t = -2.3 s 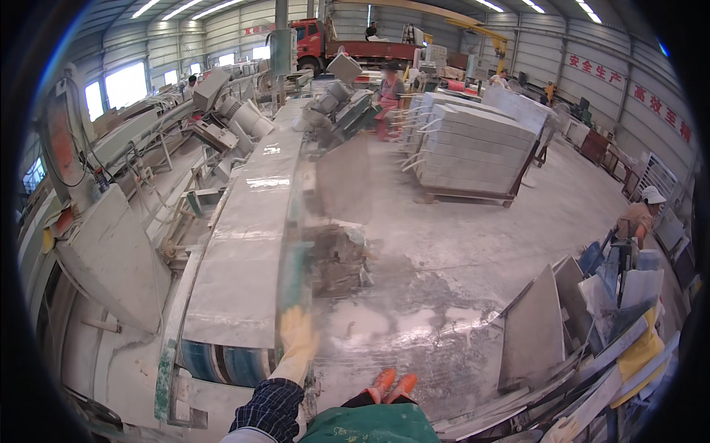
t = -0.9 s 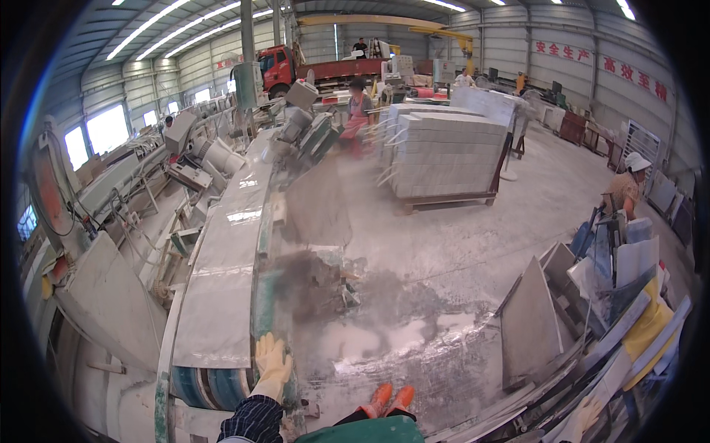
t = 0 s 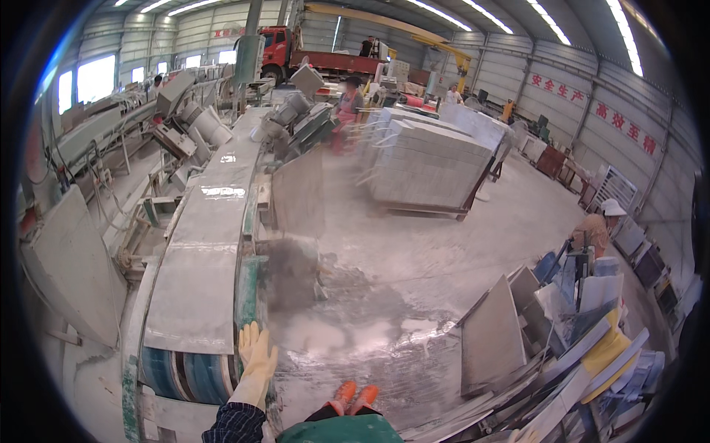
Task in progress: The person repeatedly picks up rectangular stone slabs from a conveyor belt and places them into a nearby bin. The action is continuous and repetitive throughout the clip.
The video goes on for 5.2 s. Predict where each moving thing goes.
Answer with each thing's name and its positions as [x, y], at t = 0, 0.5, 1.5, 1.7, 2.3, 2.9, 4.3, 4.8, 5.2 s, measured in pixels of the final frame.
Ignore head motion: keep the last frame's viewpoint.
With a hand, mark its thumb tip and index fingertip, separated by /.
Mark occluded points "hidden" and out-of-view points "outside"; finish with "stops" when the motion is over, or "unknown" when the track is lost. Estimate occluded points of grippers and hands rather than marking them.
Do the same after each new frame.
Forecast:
narrow grey stone slab: [558, 408] [570, 394] [197, 368] [194, 370] [189, 363] [189, 360] [191, 347] stops
left hand: [275, 349]/[266, 332] [275, 343]/[267, 328] [196, 375]/[182, 365] [192, 376]/[180, 368] [184, 363]/[176, 360] [182, 363]/[189, 375] [264, 358]/[261, 340] [267, 357]/[265, 344] [269, 357]/[266, 344]
right hand: [514, 429]/[537, 423] [544, 418]/[558, 413] [316, 364]/[306, 334] [400, 351]/[400, 329] [533, 394]/[540, 389] [545, 393]/[550, 387] [539, 412]/[549, 411] [536, 414]/[546, 413] unknown

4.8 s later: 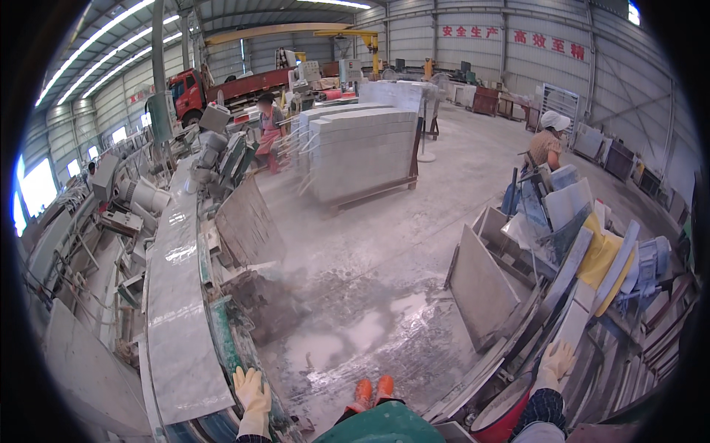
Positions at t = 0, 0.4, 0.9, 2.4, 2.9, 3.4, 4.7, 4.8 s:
narrow grey stone slab: [574, 321] [574, 321] [574, 321] [574, 321] [574, 321] [296, 332] [210, 419] [209, 418]
left hand: [266, 386]/[259, 375] [267, 386]/[260, 375] [267, 385]/[262, 375] [269, 385]/[265, 377] [271, 382]/[268, 375] [283, 378]/[285, 366] [203, 421]/[194, 421] [202, 421]/[194, 420]

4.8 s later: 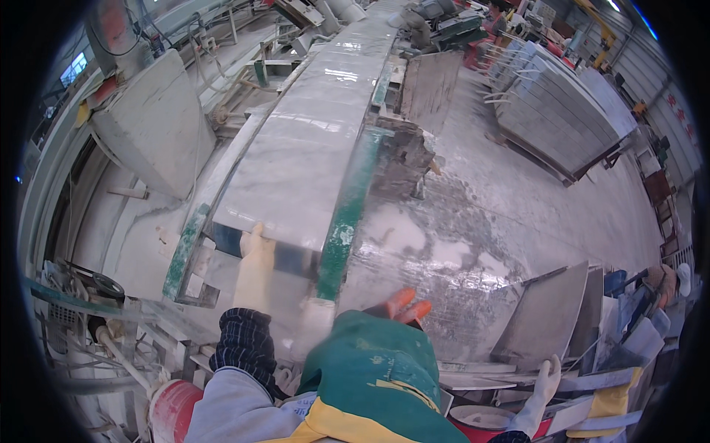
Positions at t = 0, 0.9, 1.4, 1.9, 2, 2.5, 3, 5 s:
narrow grey stone slab: [270, 225] [268, 218] [273, 213] [275, 215] [279, 195] stops
left hand: [260, 223]/[249, 216] [256, 217]/[248, 213] [255, 216]/[254, 218] [245, 223]/[245, 221] [244, 223]/[241, 218] [368, 233]/[374, 214] [364, 234]/[369, 219] [356, 236]/[361, 225]
right hand: [547, 362]/[554, 357] [538, 374]/[546, 368] [529, 374]/[535, 368] [550, 399]/[560, 396] [552, 410]/[563, 409] [541, 415]/[552, 415] [539, 413]/[551, 414] [555, 416]/[564, 417]

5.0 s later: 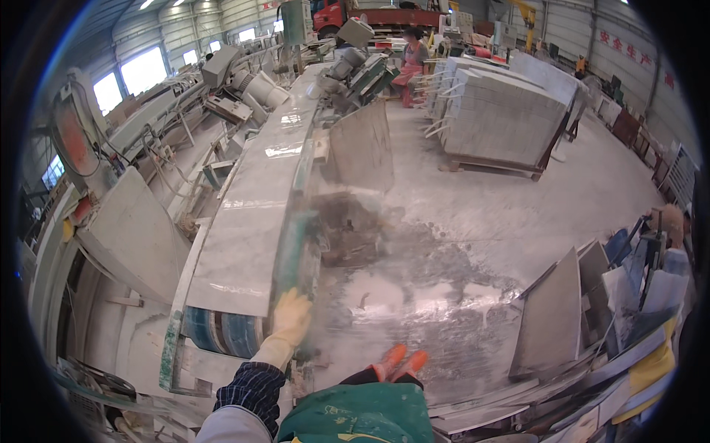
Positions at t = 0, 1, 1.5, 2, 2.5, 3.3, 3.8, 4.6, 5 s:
narrow grey stone slab: [593, 421] [601, 412] [272, 322] [228, 329] [231, 317] [225, 316] [225, 312] [222, 306] [222, 306]
left hand: [308, 315]/[310, 304] [325, 307]/[326, 299] [287, 324]/[280, 304] [228, 336]/[218, 330] [227, 325]/[214, 317] [224, 317]/[223, 317] [224, 321]/[223, 317] [295, 280]/[296, 259] [322, 330]/[324, 311]
right hand: [588, 416]/[600, 411] [569, 408]/[578, 402] [331, 362]/[312, 327] [510, 342]/[519, 327] [563, 391]/[573, 383] [557, 390]/[566, 384] [581, 408]/[588, 408] [571, 428]/[583, 424] [570, 423]/[580, 424]

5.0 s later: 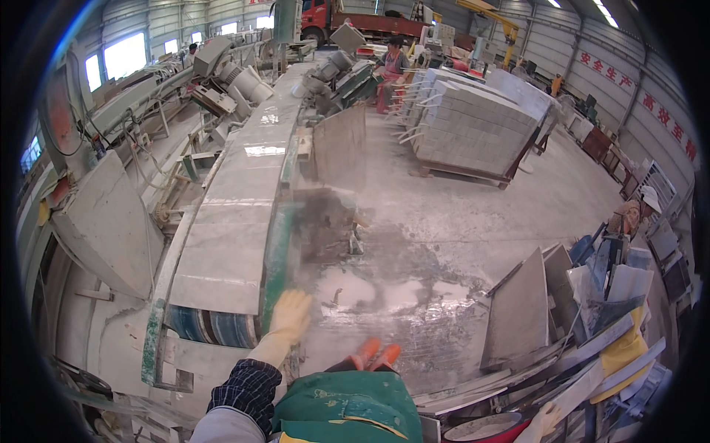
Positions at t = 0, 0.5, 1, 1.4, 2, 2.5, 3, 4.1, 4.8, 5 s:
narrow grey stone slab: [575, 395] [575, 395] [575, 395] [575, 395] [575, 395] [571, 392] [294, 299] [214, 322] [214, 318] [215, 316]
left hand: [309, 318]/[311, 299] [307, 316]/[309, 304] [308, 315]/[310, 307] [314, 317]/[314, 308] [319, 319]/[318, 312] [326, 309]/[327, 298] [282, 297]/[304, 289] [202, 309]/[203, 317] [205, 306]/[206, 316] [204, 313]/[207, 315]
right hand: [549, 403]/[558, 405] [561, 392]/[564, 398] [562, 403]/[571, 398] [536, 408]/[544, 407] [543, 397]/[557, 391] [556, 368]/[571, 362] [347, 338]/[329, 306] [533, 362]/[537, 355] [562, 378]/[573, 374] [561, 388]/[574, 386]

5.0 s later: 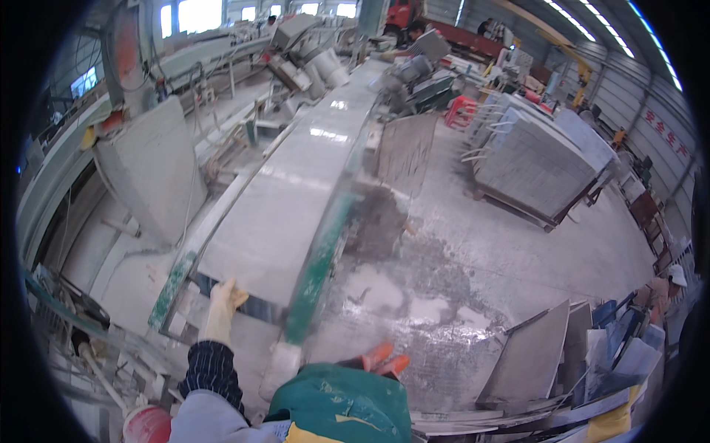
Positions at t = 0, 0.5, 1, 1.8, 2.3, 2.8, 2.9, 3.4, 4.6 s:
narrow grey stone slab: [244, 282] [244, 279] [245, 271] [250, 264] stops
left hand: [233, 276]/[235, 278] [278, 273]/[261, 252] [284, 264]/[266, 240] [289, 256]/[273, 232] unknown
right hand: [544, 442]/outside outside outside outside outside outside outside outside outside

